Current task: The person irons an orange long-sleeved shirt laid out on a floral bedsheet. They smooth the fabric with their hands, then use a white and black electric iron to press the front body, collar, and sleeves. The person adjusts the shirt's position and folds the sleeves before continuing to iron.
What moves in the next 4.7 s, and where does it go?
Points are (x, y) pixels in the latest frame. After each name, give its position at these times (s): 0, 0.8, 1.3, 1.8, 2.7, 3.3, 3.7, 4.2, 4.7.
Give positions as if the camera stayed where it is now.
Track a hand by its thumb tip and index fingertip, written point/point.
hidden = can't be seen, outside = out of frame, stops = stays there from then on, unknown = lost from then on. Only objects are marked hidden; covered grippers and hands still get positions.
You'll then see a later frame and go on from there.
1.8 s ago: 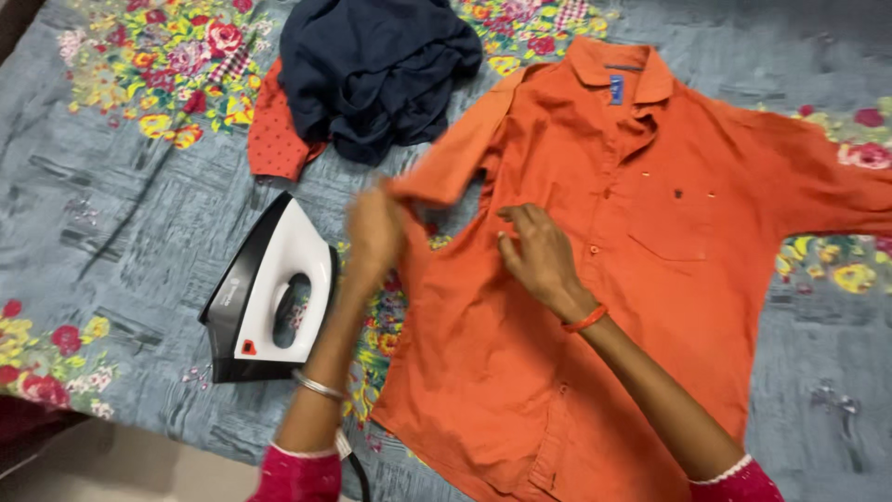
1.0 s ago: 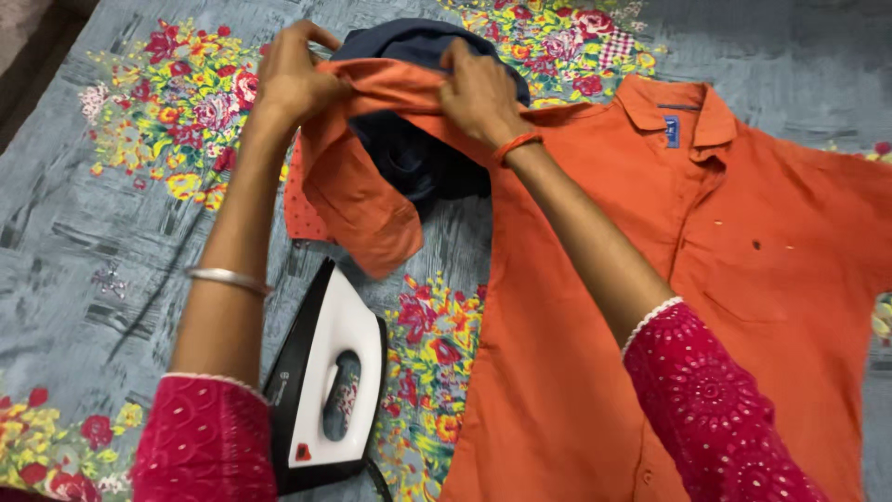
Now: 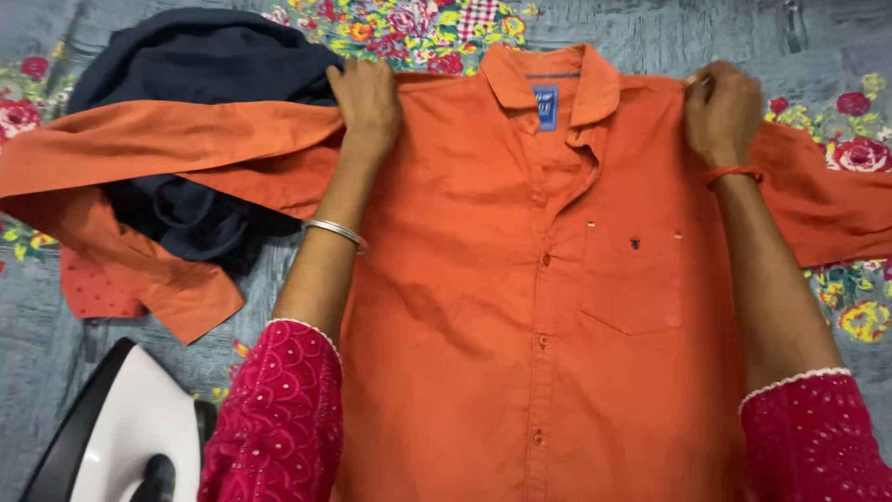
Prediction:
orange long-sleeved shirt: (544, 307) (538, 318) (544, 311) (546, 306) (540, 339) (555, 391) (553, 389) (550, 351) (561, 383)
left hand: (381, 85)/(382, 83) (506, 171)/(503, 133) (533, 163)/(522, 116) (541, 169)/(532, 117) (412, 430)/(376, 395) outside outside outside outside
right hand: (685, 90)/(690, 91) (604, 142)/(614, 129) (584, 90)/(588, 87) (577, 88)/(577, 78) (574, 386)/(582, 350) outside outside outside outside/(665, 478)

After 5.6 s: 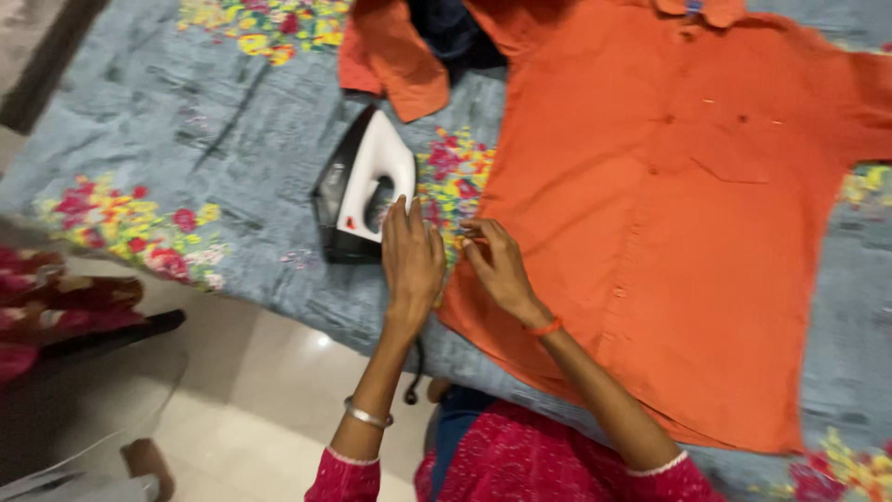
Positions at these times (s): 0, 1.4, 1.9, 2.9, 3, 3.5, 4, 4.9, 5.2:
white and black electric iron: (362, 188) (739, 311) (714, 286) (698, 270) (706, 278) (700, 260) (721, 262) (770, 345) (786, 330)
left hand: (435, 230)/(418, 201) (629, 244)/(628, 221) (641, 254)/(645, 217) (633, 242)/(636, 208) (632, 242)/(635, 208) stops
right hand: (469, 243)/(467, 227) (764, 284)/(800, 240) (736, 253)/(764, 210) (703, 241)/(728, 189) (709, 250)/(740, 194) (710, 235)/(736, 186) (733, 237)/(772, 188) (795, 325)/(834, 278) (808, 308)/(842, 261)

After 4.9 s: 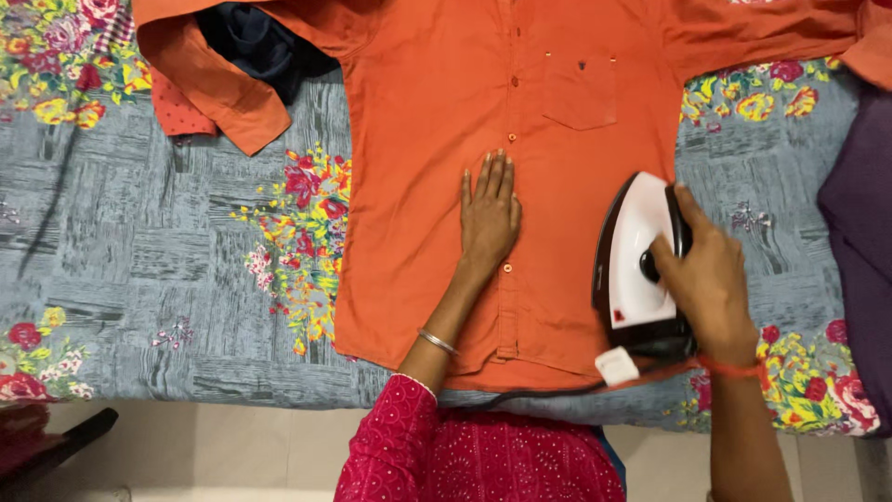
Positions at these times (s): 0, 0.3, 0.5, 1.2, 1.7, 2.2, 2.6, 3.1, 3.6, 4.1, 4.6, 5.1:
white and black electric iron: (643, 265) (652, 248) (667, 287) (680, 307) (575, 176) (562, 166) (560, 108) (585, 103) (599, 96) (623, 101) (636, 101) (651, 109)
left hand: (512, 199)/(505, 161) (512, 200)/(505, 163) (511, 200)/(505, 163) (512, 189)/(500, 153) (514, 142)/(510, 108) (514, 144)/(510, 113) (513, 142)/(508, 110) (512, 141)/(509, 108) (509, 141)/(506, 107) stops
right hand: (660, 240)/(684, 185) (666, 221)/(686, 167) (684, 258)/(704, 207) (685, 279)/(706, 224) (569, 140)/(579, 83) (559, 124)/(564, 69) (565, 75)/(571, 23) (594, 64)/(605, 9) (617, 61)/(628, 7) (639, 66)/(654, 11) (656, 64)/(673, 10) (671, 78)/(687, 24)

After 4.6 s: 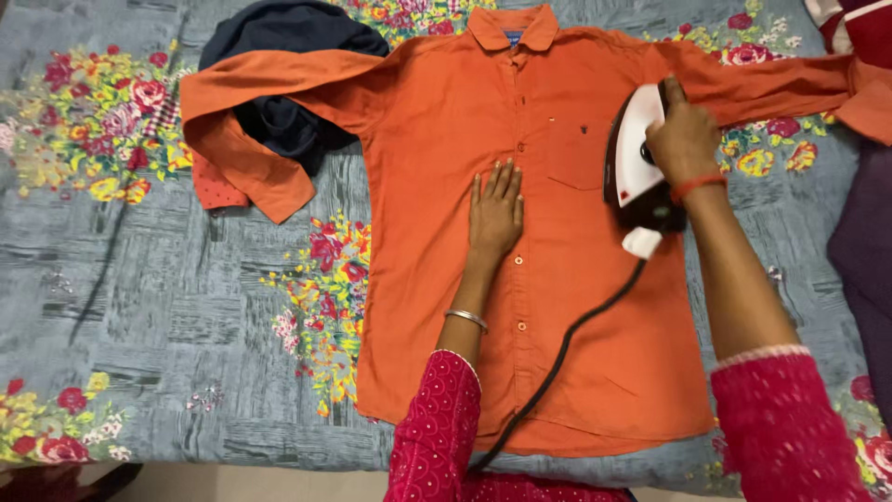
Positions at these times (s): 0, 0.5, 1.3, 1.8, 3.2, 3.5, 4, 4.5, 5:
white and black electric iron: (644, 158) (658, 165) (693, 241) (608, 258) (581, 344) (594, 373) (626, 371) (655, 375) (674, 377)
left hand: (519, 197)/(515, 167) (518, 197)/(515, 167) (539, 255)/(528, 219) (528, 275)/(519, 239) (534, 309)/(520, 272) (543, 312)/(534, 277) (554, 322)/(543, 284) (575, 331)/(560, 292) (601, 351)/(585, 306)
right hand: (660, 124)/(673, 76) (677, 136)/(688, 88) (692, 198)/(704, 148) (604, 231)/(618, 183) (586, 324)/(600, 269) (600, 355)/(613, 296) (634, 349)/(646, 292) (666, 355)/(678, 297) (690, 355)/(704, 298)

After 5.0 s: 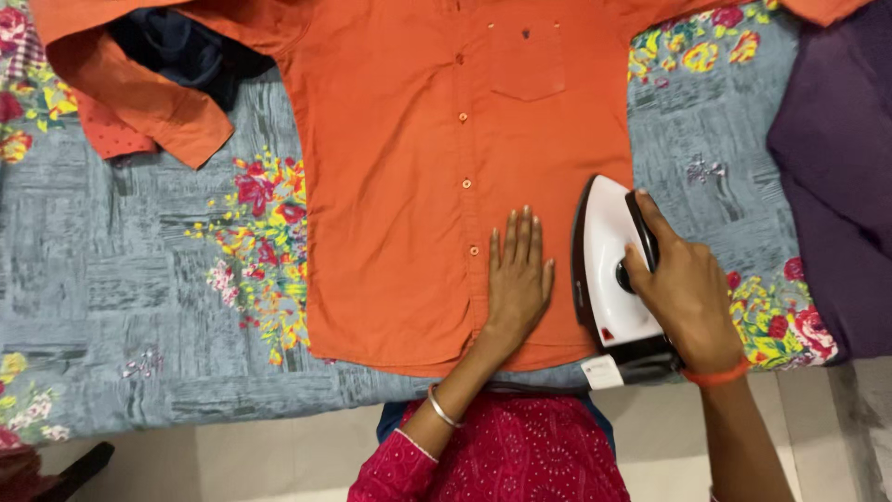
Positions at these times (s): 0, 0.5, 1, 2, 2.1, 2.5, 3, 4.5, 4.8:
orange long-sleeved shirt: (466, 146) (466, 146) (466, 146) (466, 146) (466, 146) (466, 146) (476, 128) (479, 129) (493, 118)
white and black electric iron: (619, 273) (638, 271) (646, 293) (421, 222) (416, 207) (404, 218) (394, 233) (325, 274) (314, 260)
left hand: (552, 260)/(534, 217) (553, 261)/(534, 219) (524, 261)/(519, 226) (307, 157)/(297, 163) (305, 156)/(296, 162) (313, 141)/(298, 149) (306, 121)/(300, 130) (315, 302)/(312, 305) (295, 301)/(307, 308)
right hand: (632, 249)/(645, 191) (652, 251)/(670, 193) (652, 276)/(674, 219) (412, 189)/(412, 134) (409, 182)/(412, 131) (391, 186)/(390, 132) (382, 209)/(382, 152) (308, 249)/(303, 183) (293, 239)/(294, 175)

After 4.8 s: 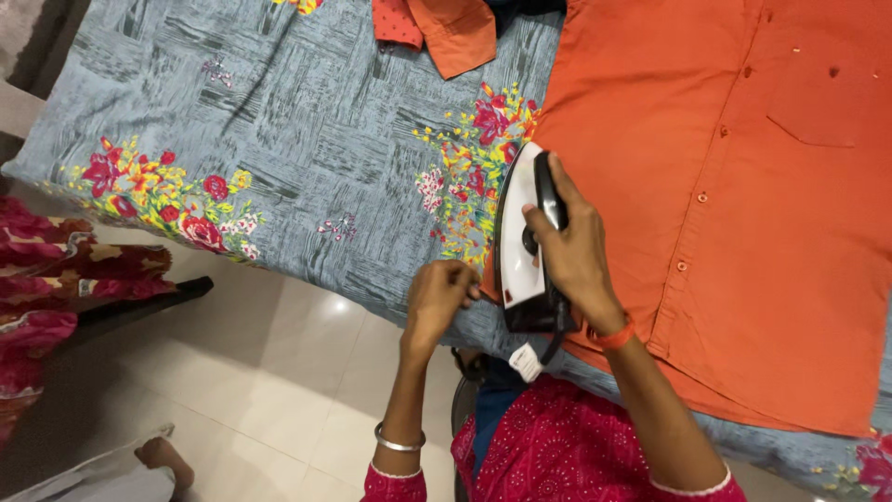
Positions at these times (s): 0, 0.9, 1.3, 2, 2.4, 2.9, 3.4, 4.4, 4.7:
white and black electric iron: (531, 240) (652, 266) (646, 250) (636, 300) (717, 189) (721, 87) (706, 45) (652, 58) outside
left hand: (469, 267)/(472, 278) (581, 249)/(577, 208) (570, 247)/(566, 204) (560, 234)/(553, 198) (606, 115)/(603, 88) (605, 32)/outside (610, 5)/outside outside outside
right hand: (526, 213)/(550, 157) (668, 238)/(697, 188) (667, 216)/(695, 170) (643, 279)/(668, 219) (744, 156)/(785, 101) (746, 40)/outside (726, 1)/outside (674, 7)/outside outside

